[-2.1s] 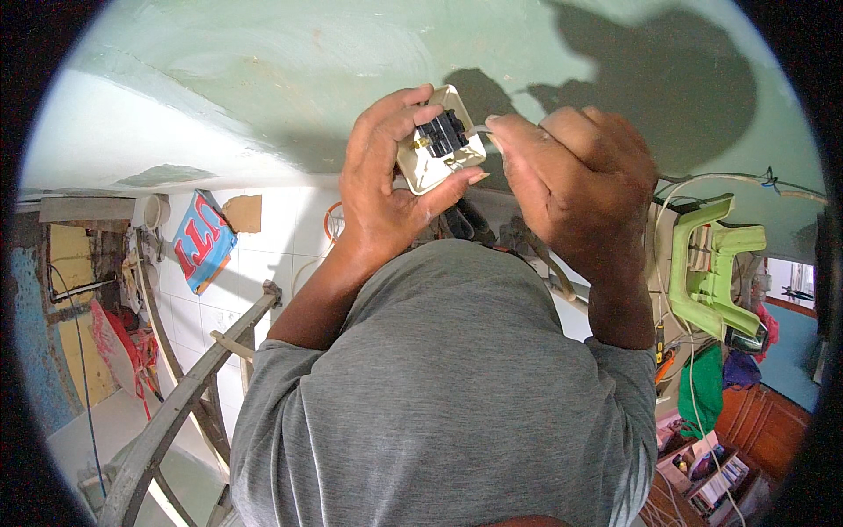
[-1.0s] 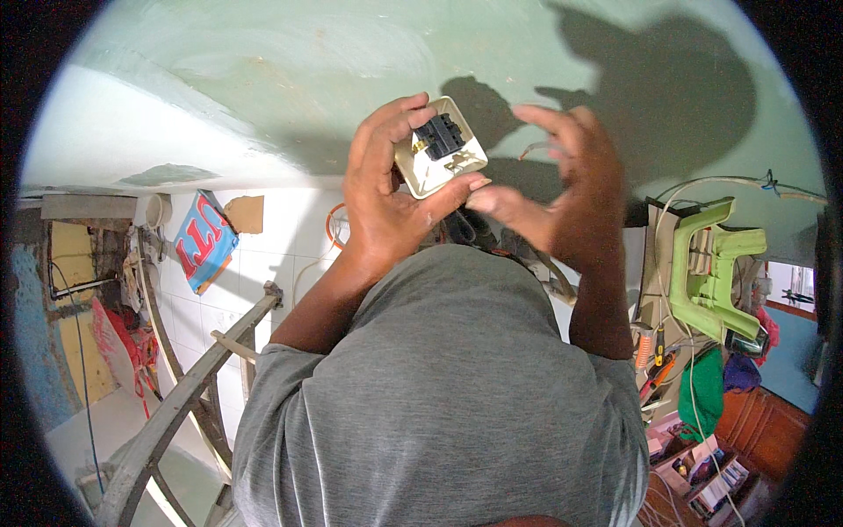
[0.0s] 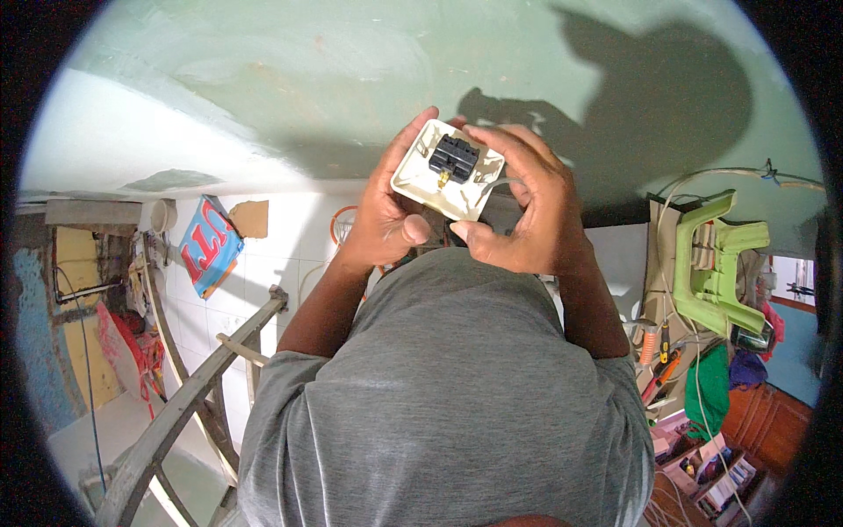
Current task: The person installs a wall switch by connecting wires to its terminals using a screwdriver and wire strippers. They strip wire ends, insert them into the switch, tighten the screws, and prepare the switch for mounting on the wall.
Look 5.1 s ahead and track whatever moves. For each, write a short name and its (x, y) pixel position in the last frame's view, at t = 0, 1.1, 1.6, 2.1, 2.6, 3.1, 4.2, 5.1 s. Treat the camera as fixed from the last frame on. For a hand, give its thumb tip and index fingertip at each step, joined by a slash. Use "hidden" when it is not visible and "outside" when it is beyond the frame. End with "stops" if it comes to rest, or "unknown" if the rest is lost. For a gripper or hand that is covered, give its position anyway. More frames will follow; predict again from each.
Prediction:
cream wall switch with black terminal block: (448, 167) (437, 164) (428, 156) (424, 148) (416, 142) (425, 145) (415, 145) (413, 155)
short grey wire: (504, 182) (494, 160) (482, 159) (473, 154) (457, 160) (458, 159) (454, 160) (445, 169)
left hand: (426, 233)/(425, 111) (372, 177)/(423, 93) (382, 185)/(408, 87) (367, 165)/(409, 82) (324, 137)/(421, 87) (342, 125)/(433, 92) (332, 124)/(425, 90) (333, 138)/(426, 105)
right hand: (472, 219)/(478, 128) (509, 178)/(515, 160) (497, 180)/(505, 157) (489, 175)/(495, 153) (486, 193)/(477, 158) (485, 188)/(481, 158) (479, 185)/(478, 164) (474, 200)/(465, 171)

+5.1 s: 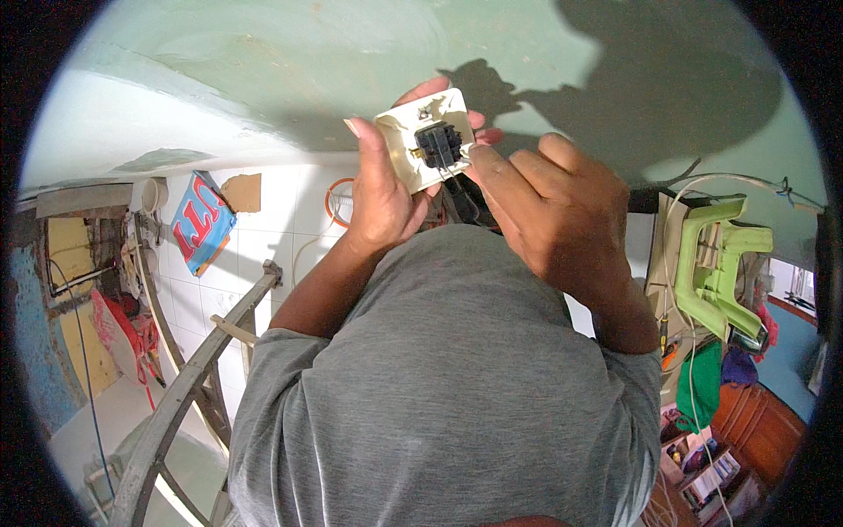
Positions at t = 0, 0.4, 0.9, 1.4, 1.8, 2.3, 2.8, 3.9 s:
cream wall switch with black terminal block: (428, 141) (396, 134) (355, 127) (477, 190) (486, 172) (488, 172) (482, 167) (464, 160)
short grey wire: (466, 161) (497, 170) (528, 182) (553, 192) (578, 136) (588, 143) (568, 128) (536, 104)
yellow and black screwdriver: (663, 335) (663, 335) (663, 335) (663, 335) (661, 331) (661, 328) (632, 262) (562, 210)
left hand: (337, 121)/(443, 84) (323, 119)/(407, 86) (318, 109)/(388, 88) (466, 159)/(508, 183) (482, 134)/(522, 162) (456, 116)/(524, 149) (446, 124)/(519, 144) (453, 140)/(478, 134)
right hand: (497, 198)/(489, 164) (454, 198)/(475, 156) (594, 200)/(593, 183) (576, 179)/(560, 170) (656, 292)/(666, 281) (659, 329)/(667, 323) (633, 285)/(637, 250) (585, 218)/(571, 212)

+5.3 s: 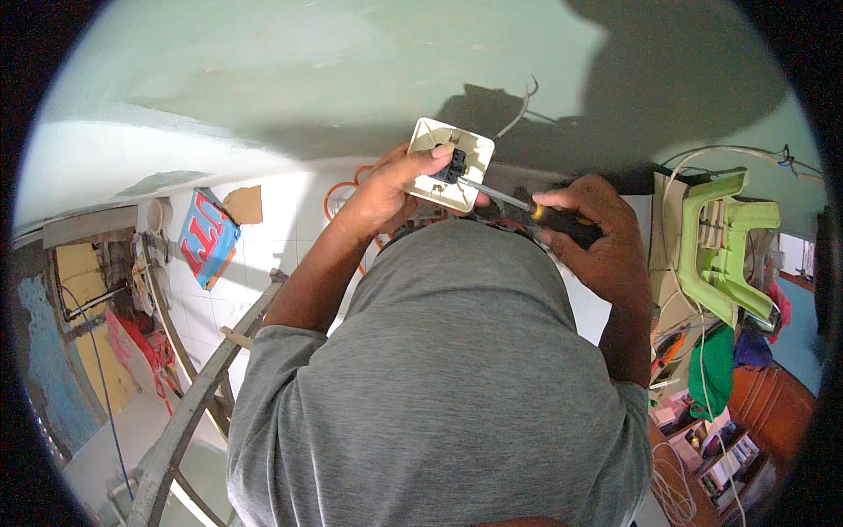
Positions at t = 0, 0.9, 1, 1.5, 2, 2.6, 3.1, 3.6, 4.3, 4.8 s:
cream wall switch with black terminal block: (449, 165) (445, 160) (452, 160) (459, 166) (495, 176) (459, 168) (436, 145) (433, 140) (414, 133) (417, 142)
short grey wire: (519, 116) (511, 127) (520, 130) (532, 135) (581, 155) (563, 161) (488, 164) (471, 156) (452, 162) (455, 159)
yellow and black screwdriver: (543, 213) (678, 301) (673, 306) (667, 306) (674, 321) stops
left hand: (444, 148)/(467, 149) (439, 142)/(458, 141) (443, 142)/(465, 141) (452, 147)/(477, 146) (490, 153)/(518, 160) (448, 145)/(483, 145) (388, 106)/(463, 113) (379, 103)/(454, 108) (375, 128)/(441, 104) (372, 142)/(434, 99)
right hand: (549, 239)/(545, 201) (673, 311)/(679, 300) (671, 314)/(676, 305) (669, 322)/(674, 313) (606, 195)/(598, 175) (584, 133)/(569, 118) (506, 188)/(507, 169) (489, 188)/(494, 166) (466, 187)/(474, 172) (470, 187)/(472, 173)

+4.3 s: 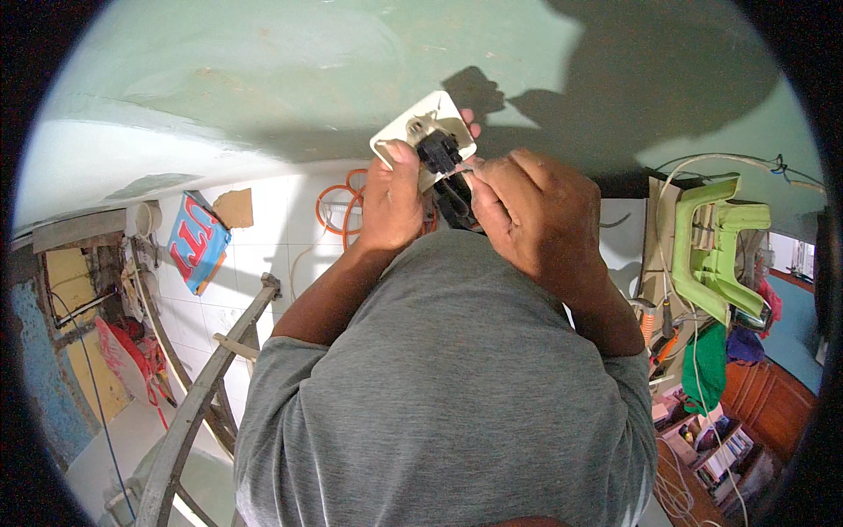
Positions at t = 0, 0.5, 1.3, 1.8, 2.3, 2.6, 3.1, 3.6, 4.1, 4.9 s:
cream wall switch with black terminal block: (427, 141) (431, 150) (442, 159) (453, 117) (520, 45) (532, 41) (586, 30) (608, 15) outside hidden
short grey wire: (466, 171) (469, 169) (488, 195) (609, 192) (719, 151) (733, 124) (776, 104) hidden hidden hidden
left hand: (391, 136)/(452, 111) (388, 150)/(446, 106) (459, 173)/(462, 127) (491, 137)/(438, 49) (593, 59)/outside (605, 43)/outside outside outside unknown
right hand: (480, 196)/(489, 182) (483, 197)/(488, 183) (471, 283)/(462, 260) (504, 262)/(508, 238) (546, 152)/(629, 57) (538, 151)/(631, 36) (571, 126)/(648, 13) (589, 97)/outside unknown

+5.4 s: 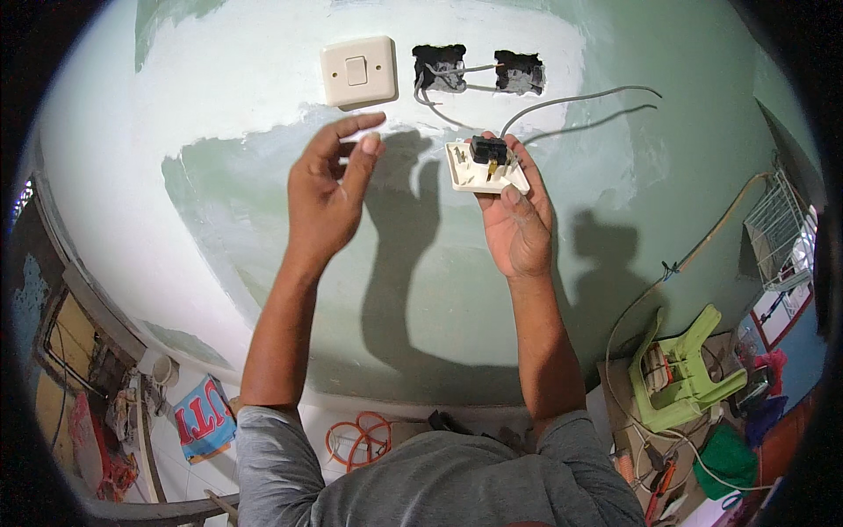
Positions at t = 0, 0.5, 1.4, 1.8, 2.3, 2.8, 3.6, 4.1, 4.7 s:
cream wall switch with black terminal block: (487, 165) (484, 166) (477, 168) (475, 174) (467, 179) (468, 182) (441, 209) (408, 289) (378, 339)
short grey wire: (573, 97) (582, 111) (597, 135) (447, 219) (577, 186) (595, 148) (559, 257) (505, 290) (435, 415)
left hand: (375, 139)/(379, 122) (371, 75)/(376, 59) (416, 92)/(414, 121) (417, 108)/(407, 122) (454, 144)/(468, 121) (454, 133)/(468, 108) (448, 242)/(410, 179) (378, 298)/(408, 257) (346, 340)/(377, 317)

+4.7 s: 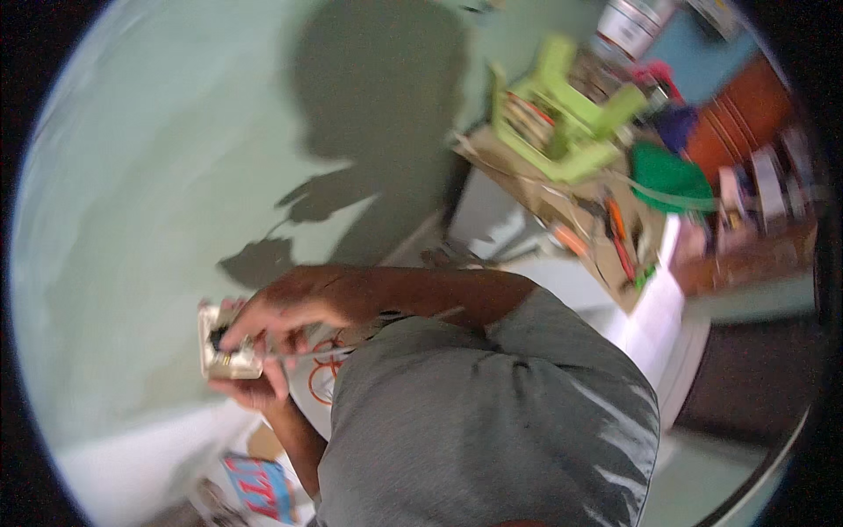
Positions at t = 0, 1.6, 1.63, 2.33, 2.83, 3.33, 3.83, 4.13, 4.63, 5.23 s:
cream wall switch with black terminal block: (229, 340) (416, 205) (417, 204) (448, 208) (472, 212) (480, 196) (467, 214) (443, 224) (412, 224) (406, 227)
short grey wire: (342, 345) (530, 198) (531, 196) (548, 203) (590, 193) (610, 148) (615, 138) (611, 130) (609, 106) (637, 136)
left hand: (209, 383)/(211, 318) (394, 224)/(393, 170) (395, 223)/(394, 169) (437, 236)/(429, 171) (465, 217)/(454, 176) (458, 178)/(468, 168) (459, 235)/(446, 173) (429, 246)/(422, 187) (393, 244)/(388, 192) (387, 246)/(380, 197)
right hand: (263, 321)/(239, 341) (496, 208)/(480, 184) (502, 204)/(483, 183) (546, 206)/(520, 193) (558, 188)/(547, 178) (576, 147)/(562, 143) (640, 141)/(613, 126) (627, 139)/(613, 143) (617, 139)/(600, 148) (640, 158)/(627, 163)

